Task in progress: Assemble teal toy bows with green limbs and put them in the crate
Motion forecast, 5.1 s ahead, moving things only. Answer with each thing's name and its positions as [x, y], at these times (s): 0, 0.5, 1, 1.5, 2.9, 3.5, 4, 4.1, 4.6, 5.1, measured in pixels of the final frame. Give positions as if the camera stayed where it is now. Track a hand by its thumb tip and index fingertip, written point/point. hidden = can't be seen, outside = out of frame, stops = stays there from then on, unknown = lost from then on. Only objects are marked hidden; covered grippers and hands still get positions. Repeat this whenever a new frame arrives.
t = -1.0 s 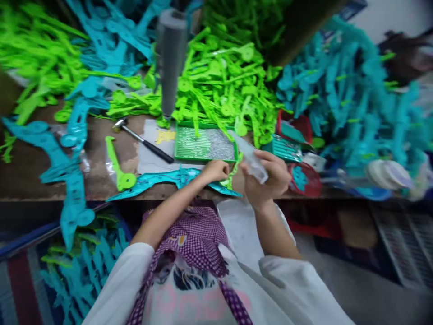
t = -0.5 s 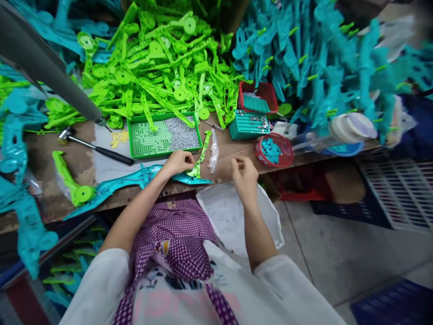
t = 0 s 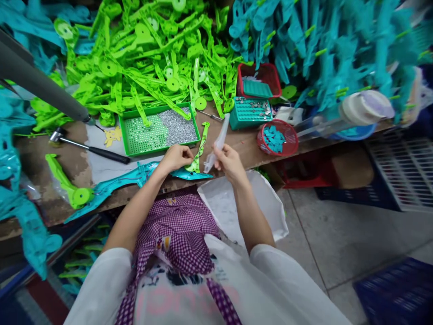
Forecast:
clear plastic blade insert: [217, 146] [205, 153] [205, 151] [204, 154] [203, 154] [202, 149] stops
right hand: [218, 147]/[218, 150] [201, 149]/[206, 156] [200, 152]/[206, 159] [199, 150]/[206, 156] [206, 141]/[207, 130] [208, 138]/[204, 132] [204, 136]/[209, 131] [206, 136]/[209, 135] [206, 135]/[208, 126] [209, 132]/[208, 124]

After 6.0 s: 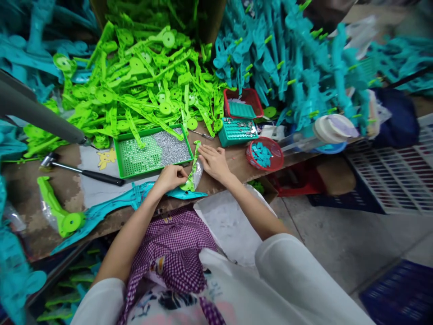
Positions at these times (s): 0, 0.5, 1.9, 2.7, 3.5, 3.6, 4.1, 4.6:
green limb cover half: hidden hidden [196, 188] [206, 171] [201, 170] [201, 170] [197, 168] [196, 168]
left hand: [186, 179]/[188, 179] [185, 180]/[187, 179] [173, 200]/[181, 190] [205, 193]/[195, 190] [200, 194]/[200, 176] [200, 194]/[199, 176] [193, 191]/[194, 177] [195, 176]/[195, 170]
right hand: [201, 155]/[195, 149] [206, 135]/[202, 133] [217, 184]/[206, 180] [213, 145]/[213, 138] [199, 139]/[200, 142] stops

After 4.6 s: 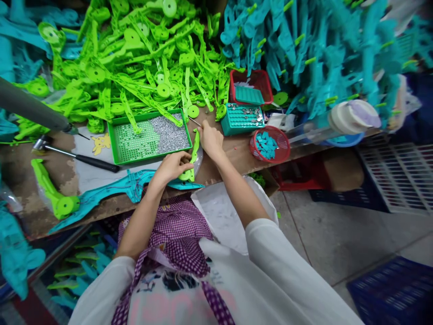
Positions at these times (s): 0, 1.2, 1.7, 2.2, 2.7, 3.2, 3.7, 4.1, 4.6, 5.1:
green limb cover half: [194, 157] [192, 160] [192, 159] [190, 161] [188, 142] [188, 142] [188, 142] [190, 158] stops
gray electric screwdriver: [28, 107] [28, 107] [28, 107] [28, 107] [35, 61] [138, 100] [143, 89] [220, 69] [229, 78] [213, 85]
left hand: [193, 165]/[193, 159] [193, 172]/[193, 155] [190, 171]/[191, 161] [192, 171]/[191, 168] stops
right hand: [199, 128]/[201, 128] [199, 138]/[194, 129] [199, 136]/[193, 132] [161, 105]/[157, 86] [31, 100]/[56, 93] [120, 106]/[122, 115] [126, 96]/[126, 101] [204, 78]/[189, 94] [206, 88]/[197, 91] [197, 90]/[193, 97]

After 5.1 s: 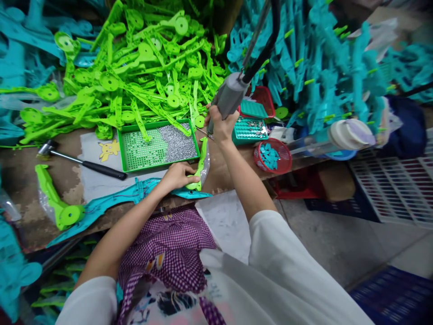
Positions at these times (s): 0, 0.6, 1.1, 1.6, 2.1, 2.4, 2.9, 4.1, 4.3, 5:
gray electric screwdriver: [227, 99] [228, 97] [229, 98] [234, 94] [240, 94] [278, 88] [178, 97] [266, 128] [259, 129] [248, 131]
right hand: [212, 104]/[204, 109] [212, 103]/[203, 106] [212, 103]/[203, 108] [217, 100]/[206, 104] [224, 99]/[211, 110] [241, 97]/[212, 97] [160, 104]/[152, 117] [254, 141]/[224, 136] [247, 140]/[219, 138] [234, 143]/[215, 144]

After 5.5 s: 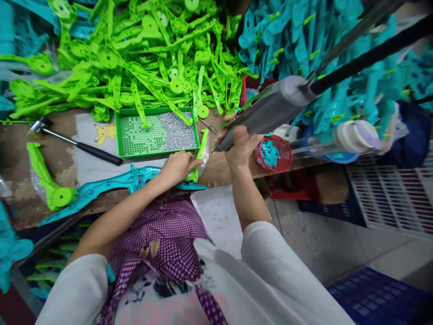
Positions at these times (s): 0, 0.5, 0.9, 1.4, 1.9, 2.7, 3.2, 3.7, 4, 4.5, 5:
green limb cover half: [200, 155] [201, 153] [200, 153] [200, 154] [190, 165] [184, 163] [188, 160] [189, 159] [184, 168] [187, 169] [184, 167]
teal toy bow body: [134, 178] [135, 181] [136, 180] [136, 180] [125, 179] [124, 178] [132, 177] stops
gray electric screwdriver: [269, 108] [259, 115] [245, 117] [242, 124] [246, 107] [166, 87] [168, 86] [168, 85] [242, 101] [240, 142] [235, 152]
left hand: [201, 163]/[197, 165] [200, 160]/[197, 159] [201, 159]/[197, 159] [201, 160]/[197, 158] [180, 166]/[183, 161] [178, 167]/[176, 166] [177, 167]/[177, 167] [179, 166]/[177, 167] [180, 165]/[179, 167] stops
right hand: [241, 126]/[222, 124] [234, 128]/[212, 126] [227, 127]/[209, 128] [223, 132]/[209, 140] [227, 126]/[205, 122] [141, 95]/[141, 106] [138, 100]/[140, 108] [143, 91]/[140, 103] [206, 115]/[186, 119] [216, 162]/[194, 150] [211, 171]/[191, 158]

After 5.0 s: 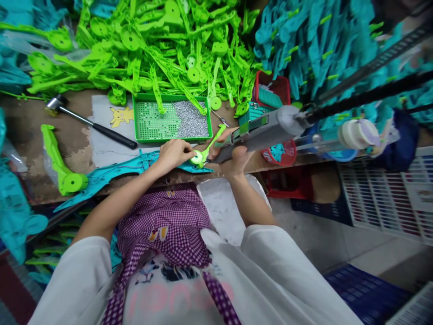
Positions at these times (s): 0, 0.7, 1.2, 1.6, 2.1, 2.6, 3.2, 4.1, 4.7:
green limb cover half: [208, 147] [216, 145] [217, 144] [212, 154] [213, 147] [215, 144] [211, 149] stops
teal toy bow body: [143, 162] [143, 162] [143, 162] [148, 161] [153, 164] [157, 166] stops
gray electric screwdriver: [264, 132] [257, 132] [262, 133] [236, 84] [54, 2] stops
left hand: [195, 153]/[192, 153] [202, 151]/[198, 152] [202, 151]/[198, 153] [193, 173]/[199, 150] [196, 175]/[202, 156] [140, 190]/[143, 183] [140, 156]/[148, 150] [158, 176]/[162, 175] [161, 173]/[164, 171]
right hand: [238, 149]/[212, 141] [236, 144]/[219, 139] [242, 145]/[219, 142] [224, 119]/[221, 107] [213, 144]/[220, 133] [189, 169]/[188, 163] [174, 180]/[171, 177] [180, 169]/[178, 168] [149, 154]/[141, 155]

